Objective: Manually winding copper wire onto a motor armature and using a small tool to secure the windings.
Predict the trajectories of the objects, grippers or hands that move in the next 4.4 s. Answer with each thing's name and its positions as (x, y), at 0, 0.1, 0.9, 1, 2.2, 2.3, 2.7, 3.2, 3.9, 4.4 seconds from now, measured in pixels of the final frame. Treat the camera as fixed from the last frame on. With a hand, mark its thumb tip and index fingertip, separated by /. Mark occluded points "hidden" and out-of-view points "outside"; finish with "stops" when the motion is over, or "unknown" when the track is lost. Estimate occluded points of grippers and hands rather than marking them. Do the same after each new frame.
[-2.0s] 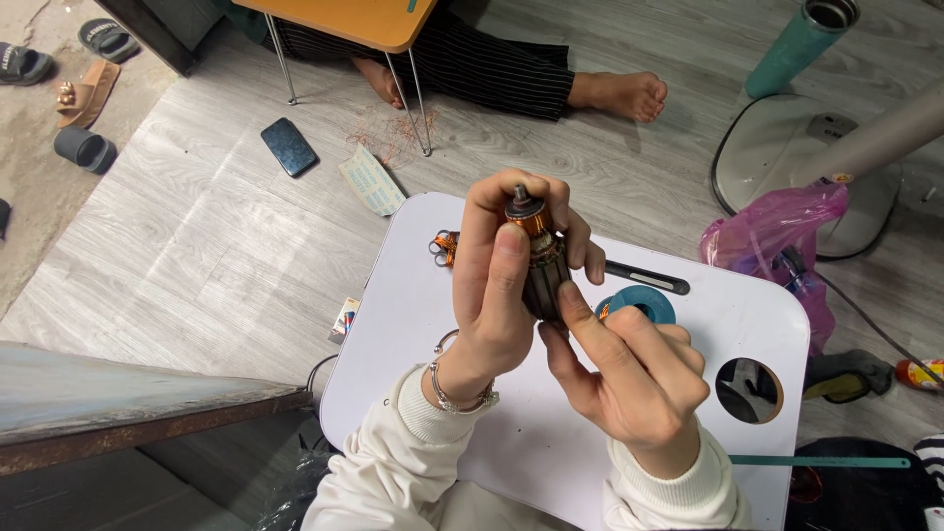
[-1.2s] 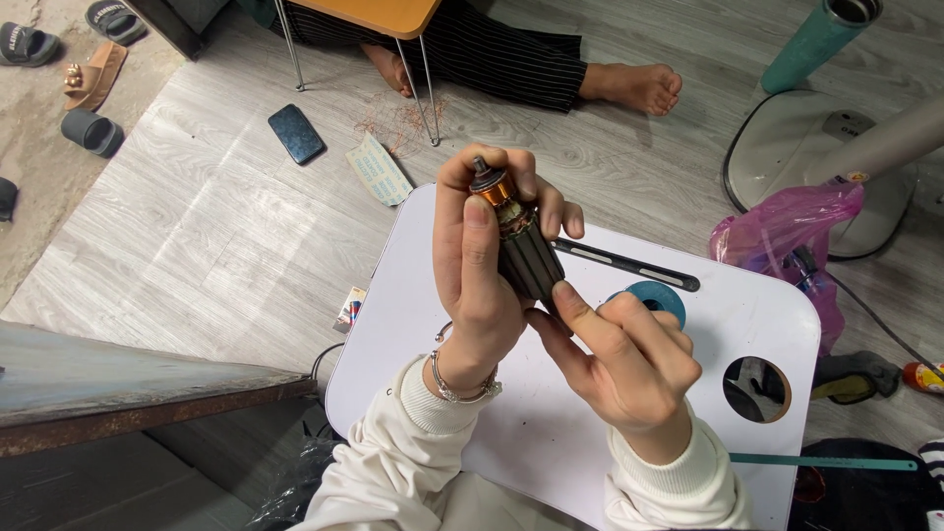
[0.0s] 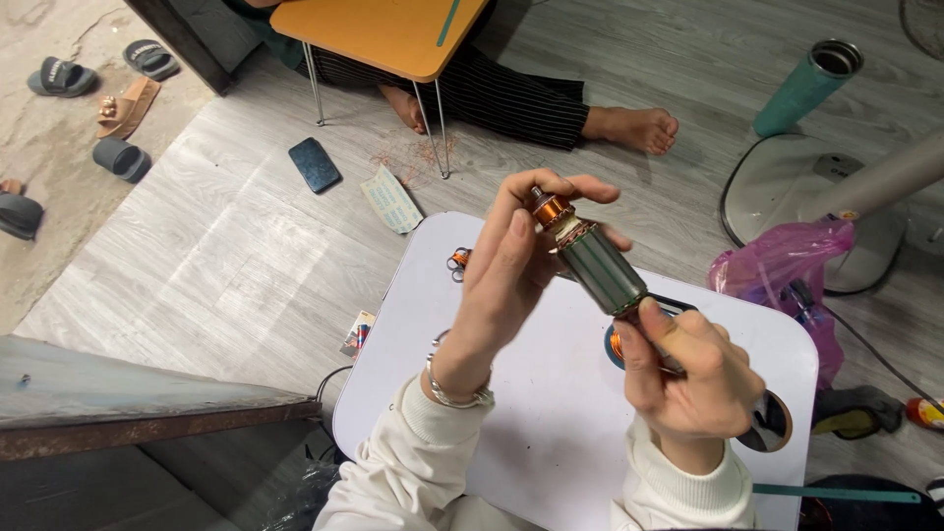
motor armature: (600, 268) (613, 272) (650, 331) (650, 339) (672, 331) (672, 333) (677, 322) (675, 328) (660, 299) (674, 335)
left hand: (525, 219)/(565, 198) (541, 214)/(574, 197) (576, 328)/(597, 284) (573, 339)/(595, 297) (603, 345)/(611, 295) (607, 341)/(615, 294) (609, 320)/(617, 291) (608, 320)/(613, 299) (594, 303)/(593, 269) (596, 332)/(602, 307)
right hand: (627, 327)/(654, 315) (645, 327)/(675, 311) (706, 370)/(729, 344) (705, 371)/(729, 348) (740, 364)/(749, 331) (737, 364)/(749, 331) (736, 348)/(755, 316) (802, 360)/(802, 322) (725, 336)/(734, 325) (789, 309)/(779, 310)

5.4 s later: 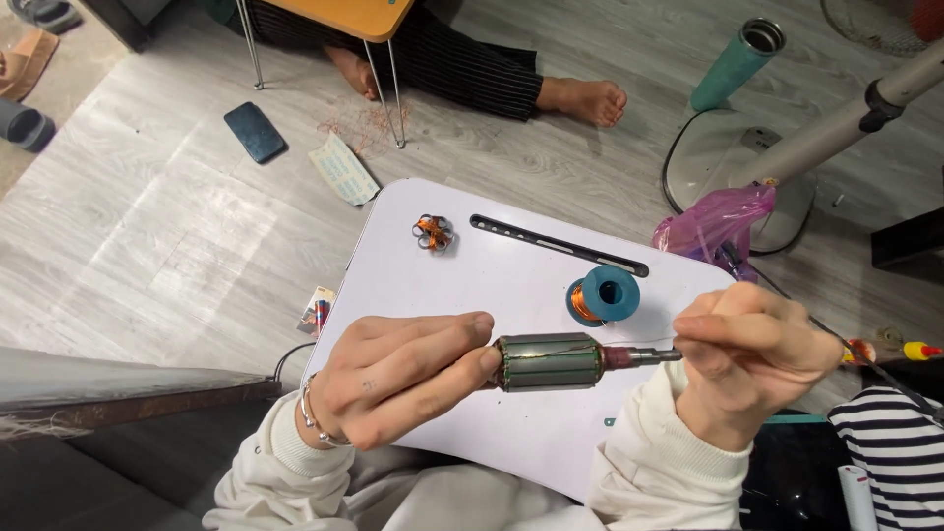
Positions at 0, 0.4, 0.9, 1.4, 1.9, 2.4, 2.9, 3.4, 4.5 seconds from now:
motor armature: (549, 361) (497, 399) (499, 402) (505, 411) (523, 431) (522, 425) (541, 448) (530, 381) (546, 422)
thin copper wire strand: (664, 339) (625, 379) (639, 396) (628, 387) (582, 411) (587, 422) (552, 387) hidden (572, 328)
left hand: (491, 357)/(486, 351) (430, 400)/(445, 397) (438, 404)/(452, 401) (452, 414)/(461, 410) (468, 426)/(483, 422) (472, 421)/(480, 417) (488, 435)/(499, 434) (477, 381)/(489, 371) (498, 427)/(516, 416)
right hand: (678, 334)/(691, 311) (634, 372)/(654, 350) (650, 393)/(666, 377) (639, 373)/(646, 364) (587, 399)/(585, 370) (598, 421)/(606, 405) (565, 359)/(562, 354) (521, 416)/(520, 415) (553, 394)/(554, 385)

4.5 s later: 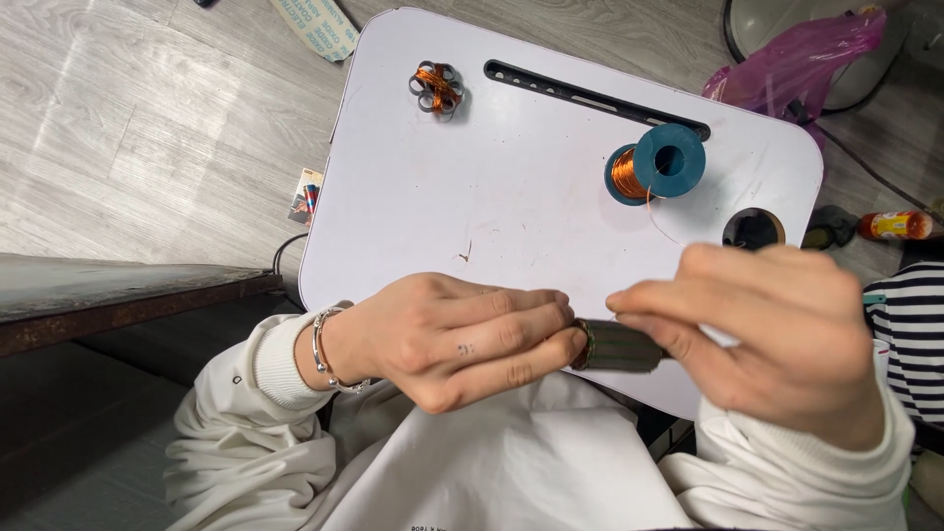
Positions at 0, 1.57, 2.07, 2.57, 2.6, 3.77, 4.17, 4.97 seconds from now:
motor armature: (615, 347) (579, 318) (577, 339) (582, 352) (581, 353) (600, 358) (596, 366) (602, 353)
thin copper wire strand: (653, 221) (634, 251) (776, 370) (776, 349) (769, 350) hidden (663, 271) (663, 271)
left hand: (549, 352)/(574, 339) (511, 313)/(524, 284) (510, 347)/(529, 335) (527, 354)/(537, 351) (526, 355)/(536, 351) (548, 361)/(553, 359) (546, 370)/(563, 362) (545, 357)/(571, 347)
right hand: (620, 308)/(621, 296) (675, 242)/(669, 243) (885, 362)/(862, 362) (839, 326)/(834, 334) (839, 326)/(834, 334) (691, 379)/(705, 296) (581, 394)/(588, 350) (588, 378)/(589, 337)

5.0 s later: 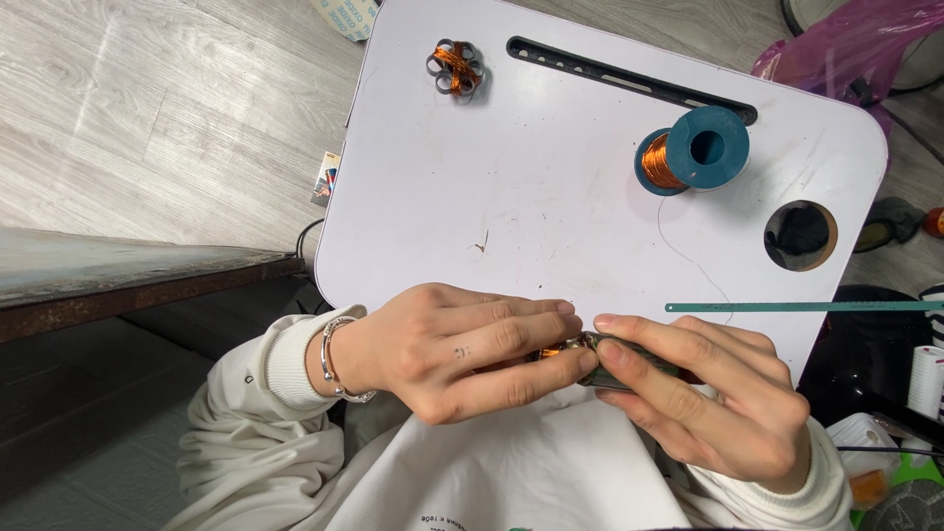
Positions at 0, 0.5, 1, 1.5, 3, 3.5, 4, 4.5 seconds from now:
motor armature: (619, 363) (601, 375) (588, 382) (578, 365) (564, 339) (571, 308) (574, 344) (555, 263)
thin copper wire strand: (693, 265) (693, 265) (693, 265) (642, 291) (651, 287) (622, 334) (645, 334) (606, 293)
left hand: (555, 365)/(584, 357) (530, 368)/(547, 371) (511, 363)/(532, 362) (507, 350)/(518, 338) (505, 337)/(507, 306) (517, 310)/(523, 292) (517, 338)/(525, 306) (504, 271)/(502, 242)
right hand: (604, 386)/(606, 343) (699, 376)/(683, 364) (709, 397)/(678, 374) (702, 413)/(644, 370) (625, 356)/(631, 352) (637, 346)/(626, 340) (661, 307)/(657, 300) (612, 292)/(612, 296)

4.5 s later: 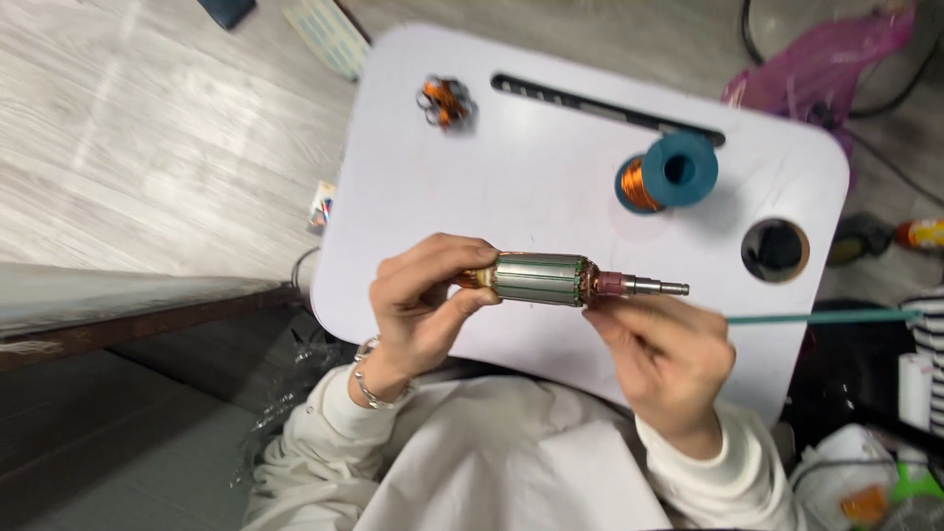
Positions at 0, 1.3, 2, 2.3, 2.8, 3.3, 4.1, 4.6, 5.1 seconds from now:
motor armature: (540, 279) (535, 332) (536, 330) (535, 343) (572, 407) (546, 324) (510, 251) (519, 304) (539, 340)
thin copper wire strand: (588, 305) (643, 263) (581, 321) (580, 331) (608, 407) (595, 376) (570, 313) (533, 278) (550, 309)
left hand: (493, 288)/(491, 261) (484, 332)/(494, 296) (489, 328)/(500, 300) (486, 336)/(500, 307) (535, 398)/(547, 379) (509, 326)/(520, 312) (472, 263)/(474, 245) (466, 306)/(473, 277) (485, 334)/(497, 307)
right hand: (595, 304)/(596, 309) (597, 326)/(594, 318) (599, 311)/(589, 305) (598, 319)/(585, 319) (623, 399)/(612, 402) (603, 375)/(602, 372) (602, 361)/(597, 356) (571, 341)/(584, 268) (599, 339)/(579, 317)

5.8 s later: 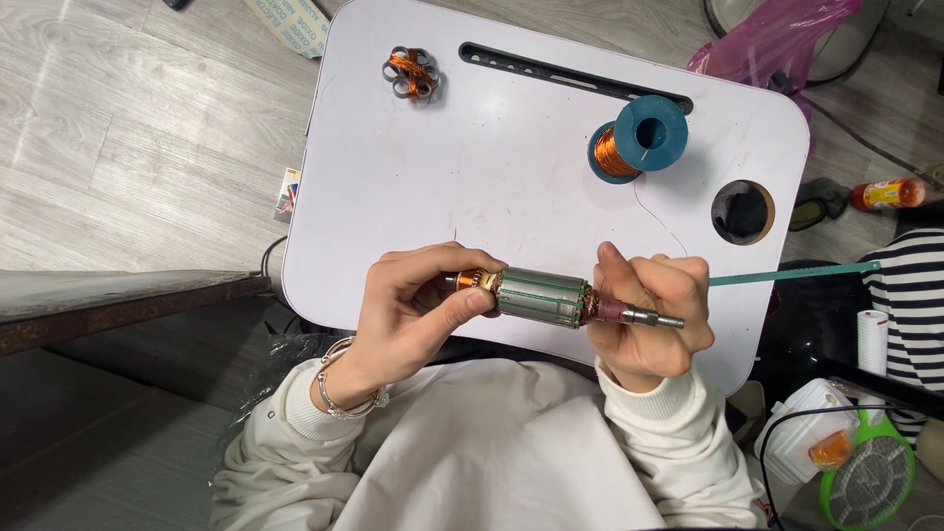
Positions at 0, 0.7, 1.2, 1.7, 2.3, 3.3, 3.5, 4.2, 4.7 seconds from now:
motor armature: (543, 296) (531, 302) (540, 303) (530, 282) (530, 255) (535, 300) (531, 303) (529, 248) (538, 296)
thin copper wire strand: (590, 271) (659, 227) (663, 221) (648, 241) (573, 273) (596, 285) (587, 287) (571, 275) (594, 290)
left hand: (489, 291)/(500, 268) (481, 288)/(494, 269) (488, 292)/(505, 275) (479, 280)/(493, 259) (477, 265)/(478, 237) (481, 296)/(488, 273) (474, 297)/(485, 272) (482, 260)/(476, 237) (487, 298)/(490, 273)
right hand: (583, 291)/(607, 252) (602, 295)/(605, 266) (573, 326)/(593, 260) (576, 301)/(584, 311) (582, 292)/(572, 290) (612, 254)/(604, 249) (592, 258)/(578, 252) (592, 266)/(583, 280) (616, 261)/(602, 268)

